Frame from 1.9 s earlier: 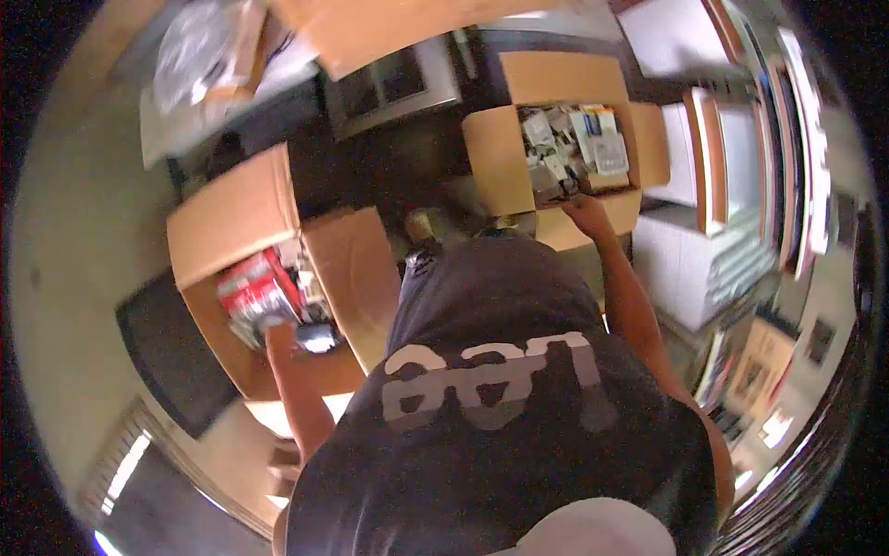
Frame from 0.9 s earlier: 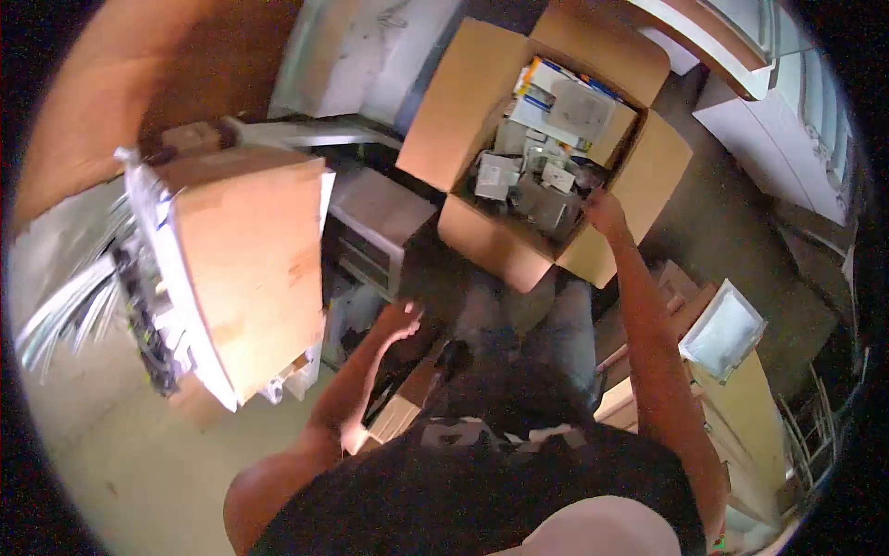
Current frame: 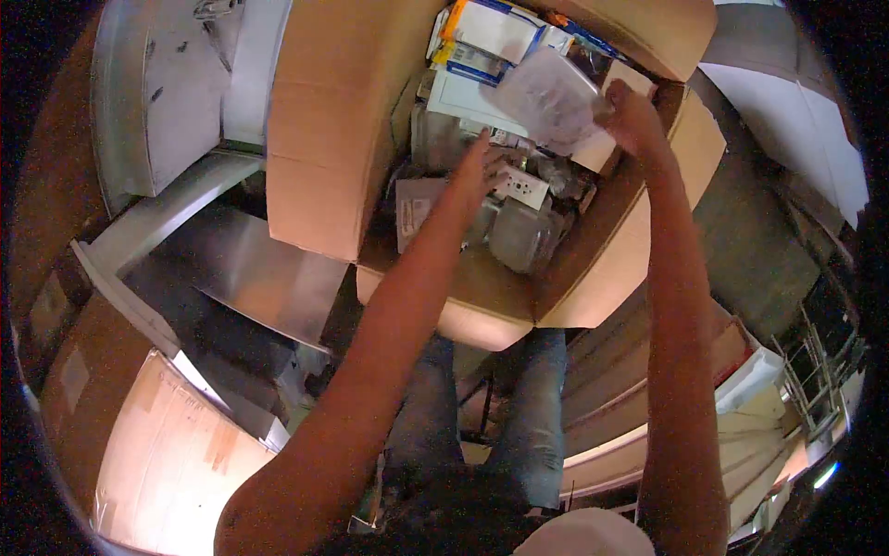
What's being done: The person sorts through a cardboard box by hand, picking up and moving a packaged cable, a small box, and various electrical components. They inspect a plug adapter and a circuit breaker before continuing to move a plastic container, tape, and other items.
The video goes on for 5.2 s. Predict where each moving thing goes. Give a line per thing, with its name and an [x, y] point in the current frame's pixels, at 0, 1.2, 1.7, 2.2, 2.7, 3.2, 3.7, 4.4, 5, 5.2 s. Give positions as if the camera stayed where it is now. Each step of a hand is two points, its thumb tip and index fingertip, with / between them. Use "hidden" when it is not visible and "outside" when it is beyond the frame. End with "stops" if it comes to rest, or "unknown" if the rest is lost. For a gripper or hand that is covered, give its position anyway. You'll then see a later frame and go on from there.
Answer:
clear plastic container: [545, 97] [512, 254] [511, 234] stops
blue and white packet with orange top: [483, 28] [498, 52] [476, 179] [473, 195] [473, 195] [473, 195] [473, 195] [473, 195] [482, 181] [481, 171]
red blister pack: hidden [549, 76] [549, 76] [541, 82] [530, 106] [438, 106] [416, 137] hidden hidden hidden
flat white packaged panel: [469, 100] [469, 100] [469, 100] [469, 100] [475, 133] [515, 68] [507, 79] [454, 292] hidden hidden
left hand: [485, 131]/[494, 139] [509, 84]/[512, 18] [496, 185]/[480, 153] [489, 136]/[465, 113] [469, 61]/[442, 57] [425, 97]/[435, 101] [419, 138]/[432, 135] [429, 190]/[424, 182] [471, 223]/[465, 206] [446, 214]/[440, 200]
right hand: [599, 112]/[609, 90] [543, 254]/[546, 230] [549, 85]/[560, 86] [557, 73]/[553, 77] [537, 109]/[535, 107] [461, 100]/[481, 101] [460, 117]/[480, 112] [479, 360]/[468, 339] [536, 113]/[541, 103] [515, 107]/[517, 90]

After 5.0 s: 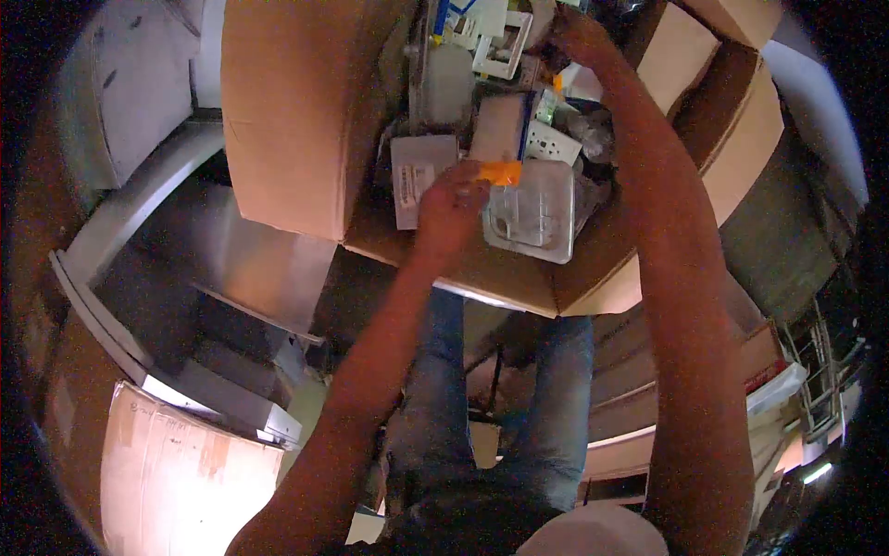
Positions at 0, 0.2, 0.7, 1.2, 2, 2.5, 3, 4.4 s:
roll of masking tape: [535, 19] [533, 18] [533, 18] [533, 18] [464, 20] [463, 158] [456, 154] [456, 154]
white valve with red handle: hidden hidden [566, 82] [512, 168] [484, 242] [454, 263] [458, 240] [460, 233]
blue ROYU box: hidden hidden hidden hidden outside outside outside [537, 124]
left hand: [484, 193]/[476, 170] [451, 182]/[444, 164] [493, 40]/[482, 30] [525, 144]/[512, 135] [473, 217]/[466, 202] [451, 241]/[446, 226] [456, 240]/[444, 219] [458, 235]/[447, 220]
right hand: [563, 58]/[569, 47] [539, 48]/[540, 28] [563, 94]/[564, 85] [537, 152]/[538, 132] [471, 40]/[486, 22] [468, 200]/[465, 174] outside outside

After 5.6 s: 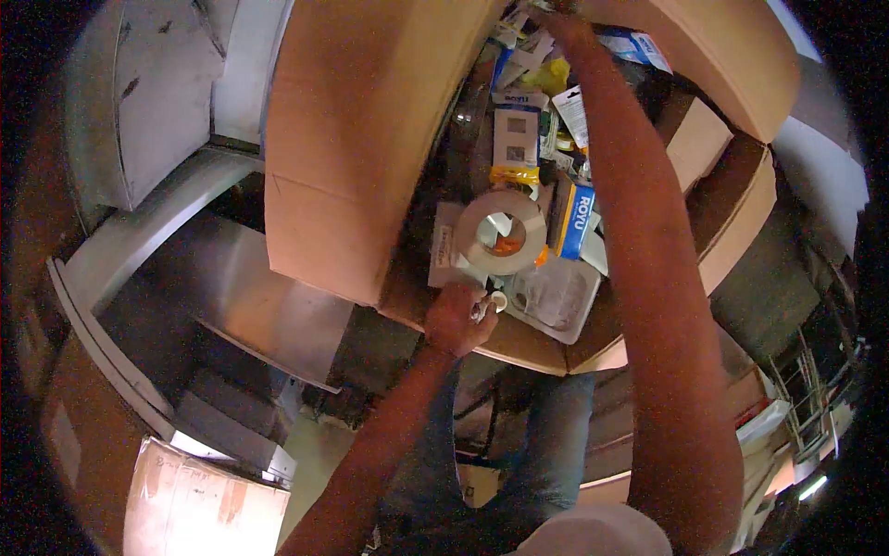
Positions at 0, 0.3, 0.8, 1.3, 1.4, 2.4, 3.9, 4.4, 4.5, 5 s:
small brown cardboard box: [692, 142] [692, 142] [692, 142] [692, 142] [692, 142] [692, 142] [591, 67] [564, 67] [562, 66] [558, 214]
white valve with red handle: [490, 303] [490, 303] [490, 302] [488, 304] [489, 304] [490, 304] [472, 309] [488, 302] stops
white plastic mounting frames: [528, 17] [490, 79] [477, 189] [471, 219] stops
white wall plate: [528, 61] [522, 61] [522, 61] [512, 71] [508, 81] [485, 125] [490, 136] [490, 136] [490, 136] hidden
right hand: [524, 4]/outside [472, 66]/[495, 54] [448, 250]/[460, 214] [514, 72]/[529, 80] [516, 103]/[527, 89] [495, 159]/[505, 144] [541, 71]/[604, 78] [513, 77]/[607, 75] [518, 78]/[596, 69] [556, 265]/[571, 204]

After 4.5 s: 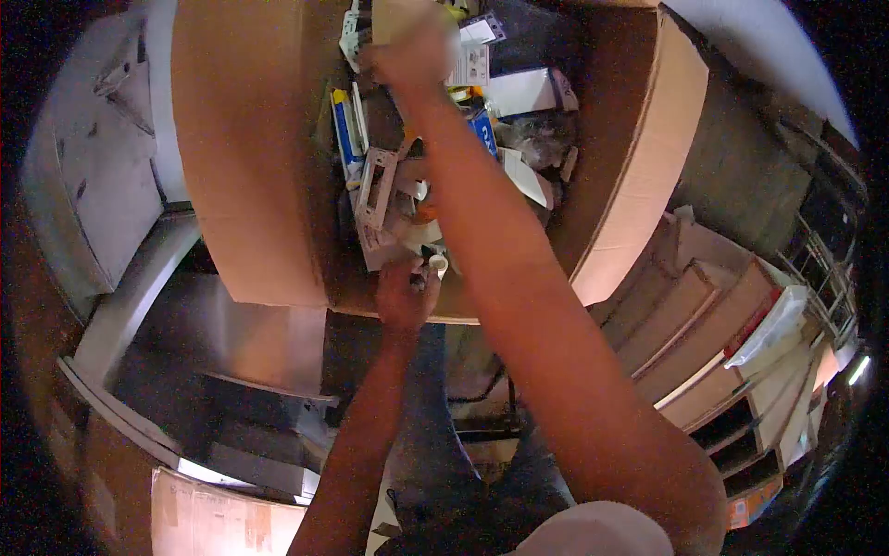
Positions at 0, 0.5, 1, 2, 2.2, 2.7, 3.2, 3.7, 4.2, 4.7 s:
small brown cardboard box: [403, 25] [394, 153] [620, 403] outside outside [462, 555] [451, 542] [428, 511] [427, 514] hidden
white valve with red handle: [431, 268] [432, 253] [378, 216] hidden hidden hidden hidden hidden hidden hidden
left hand: [431, 272]/[417, 262] [427, 266]/[412, 254] [343, 280]/[350, 253] outside outside [470, 555]/[460, 539] [446, 542]/[445, 530] [430, 511]/[436, 500] [442, 508]/[432, 506] [414, 538]/[400, 532]
right hand: [370, 55]/[444, 12] [418, 204]/[431, 143] [635, 433]/[637, 368] outside outside outside/[450, 550] [459, 539]/[437, 540] outside [629, 413]/[633, 395] [563, 398]/[571, 373]

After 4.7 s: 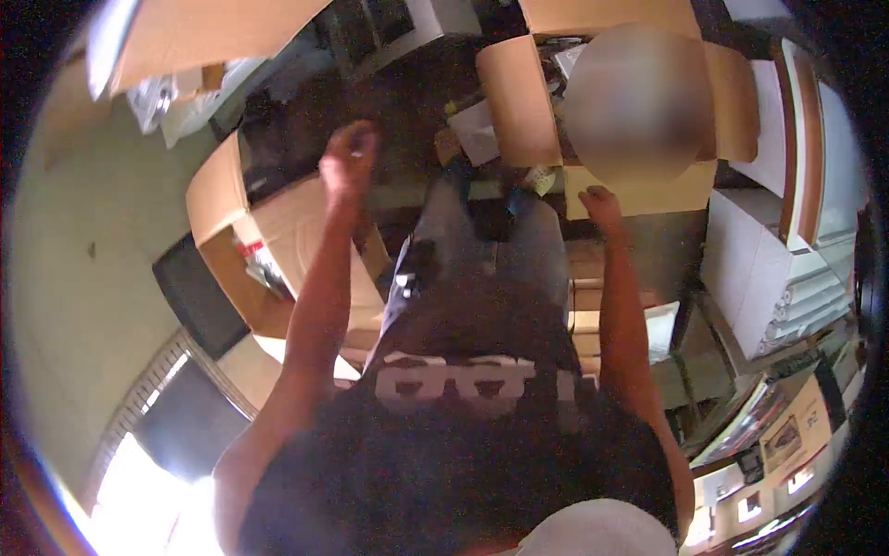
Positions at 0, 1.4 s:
left hand: [372, 140]/[361, 125] [488, 120]/[483, 107]
right hand: [581, 194]/[589, 193] [506, 203]/[510, 195]

